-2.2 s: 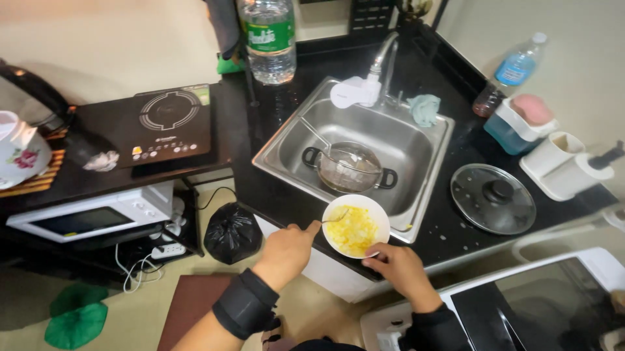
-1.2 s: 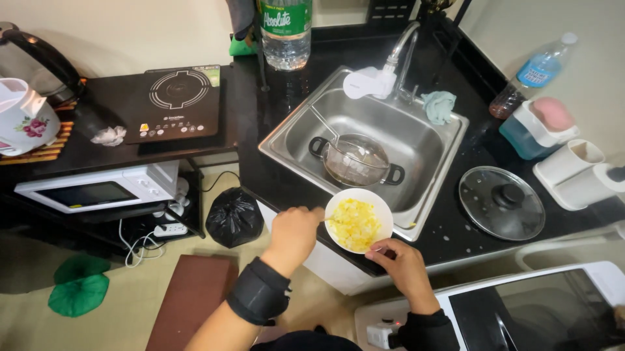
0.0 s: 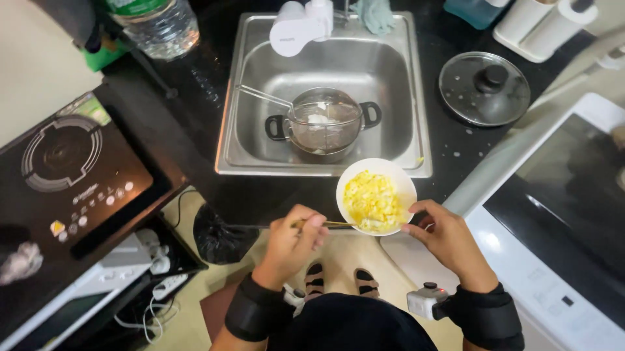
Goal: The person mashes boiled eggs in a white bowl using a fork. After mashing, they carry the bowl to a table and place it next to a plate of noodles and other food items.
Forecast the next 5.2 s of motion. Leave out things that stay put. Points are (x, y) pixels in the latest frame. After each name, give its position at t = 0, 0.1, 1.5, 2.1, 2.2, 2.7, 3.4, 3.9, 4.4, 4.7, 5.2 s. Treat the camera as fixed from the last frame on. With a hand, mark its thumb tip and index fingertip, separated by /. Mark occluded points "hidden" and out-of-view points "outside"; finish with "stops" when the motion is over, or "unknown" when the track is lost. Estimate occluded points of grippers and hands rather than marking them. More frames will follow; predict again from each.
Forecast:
white bowl of mashed eggs: (376, 197) (373, 198) (282, 281) outside outside outside outside outside outside outside outside
gold metal fork: (342, 224) (339, 222) (267, 329) outside outside outside outside outside outside outside outside
left hand: (319, 218)/(321, 223) (322, 219)/(321, 223) outside outside outside outside outside outside outside outside outside
right hand: (403, 229)/(414, 212) (401, 227)/(413, 209) (318, 255)/(311, 233) outside outside outside outside outside outside outside outside

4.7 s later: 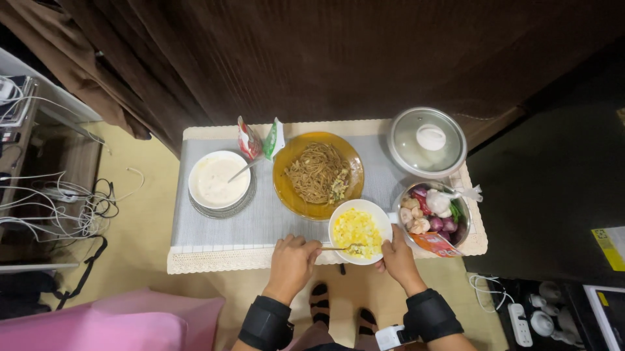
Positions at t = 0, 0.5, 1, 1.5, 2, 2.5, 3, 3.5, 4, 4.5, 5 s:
white bowl of mashed eggs: (360, 232) (356, 229) (363, 227) (363, 227) (363, 227) (368, 229) (388, 223) (395, 218) (404, 218) (412, 218) (411, 217)
gold metal fork: (338, 249) (339, 242) (343, 236) (352, 235) (352, 235) (354, 237) (374, 231) (379, 226) (406, 213) (395, 214) (404, 213)
steel pot of onions, garlic and an orange packet: (434, 215) (434, 215) (434, 215) (440, 204) (440, 206) (444, 206) (456, 207) (466, 205) (485, 198) stops
left hand: (318, 251)/(318, 250) (317, 244)/(321, 241) (324, 239)/(323, 236) (332, 238)/(331, 236) (333, 238)/(330, 236) (343, 253)/(334, 237) (364, 244)/(352, 230) (361, 227)/(356, 224) (375, 217)/(396, 211) (371, 216)/(385, 214) (381, 212)/(396, 211)
right hand: (385, 241)/(387, 225) (383, 234)/(383, 224) (402, 232)/(397, 231) (403, 223)/(403, 247) (401, 221)/(403, 246) (410, 227)/(409, 253) (435, 238)/(437, 256) (438, 248)/(443, 254) (422, 250)/(435, 246) (413, 251)/(446, 221) (412, 251)/(445, 224)

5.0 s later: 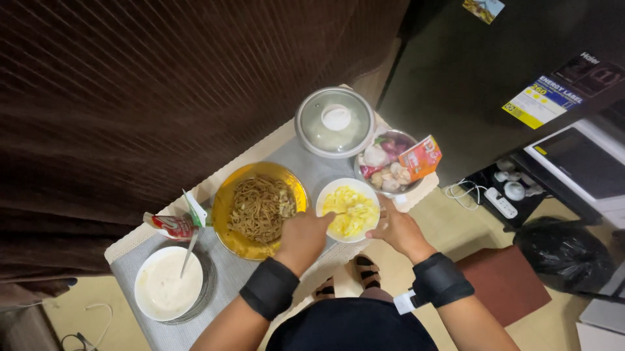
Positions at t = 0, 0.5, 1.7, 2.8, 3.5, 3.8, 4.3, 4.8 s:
gold metal fork: (339, 214) (332, 212) (321, 218) (325, 210) (325, 217) (331, 223) (331, 220) (326, 217)
left hand: (319, 227)/(332, 215) (311, 223)/(321, 215) (300, 216)/(310, 218) (302, 211)/(311, 209) (309, 220)/(315, 218) (308, 227)/(323, 221) (317, 221)/(324, 220) (309, 226)/(316, 221)

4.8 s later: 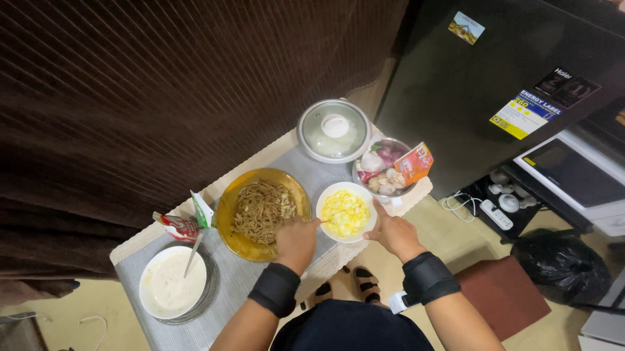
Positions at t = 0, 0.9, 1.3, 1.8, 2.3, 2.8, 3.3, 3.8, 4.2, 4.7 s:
gold metal fork: (325, 221) (328, 220) (328, 218) (324, 217) (329, 209) (329, 215) (331, 225) (329, 218) (326, 220) (342, 211)
left hand: (309, 230)/(316, 226) (317, 230)/(318, 228) (312, 229)/(318, 222) (311, 231)/(315, 225) (313, 222)/(321, 214) (316, 226)/(322, 220) (315, 237)/(322, 232) (311, 228)/(316, 224) (314, 228)/(316, 230) (330, 207)/(324, 206)

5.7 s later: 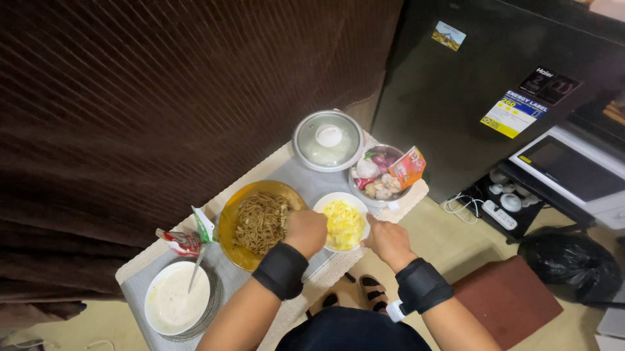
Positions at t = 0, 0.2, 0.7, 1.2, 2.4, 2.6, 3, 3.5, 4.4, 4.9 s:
gold metal fork: (330, 229) (326, 220) (323, 227) (322, 218) (327, 215) (329, 215) (327, 221) (329, 228) (325, 205) (334, 208)
left hand: (316, 227)/(315, 230) (311, 217)/(313, 219) (308, 236)/(312, 235) (309, 232)/(312, 226) (317, 231)/(319, 226) (320, 230)/(321, 225) (313, 235)/(316, 231) (314, 234)/(320, 234) (313, 209)/(312, 211) (320, 211)/(321, 209)

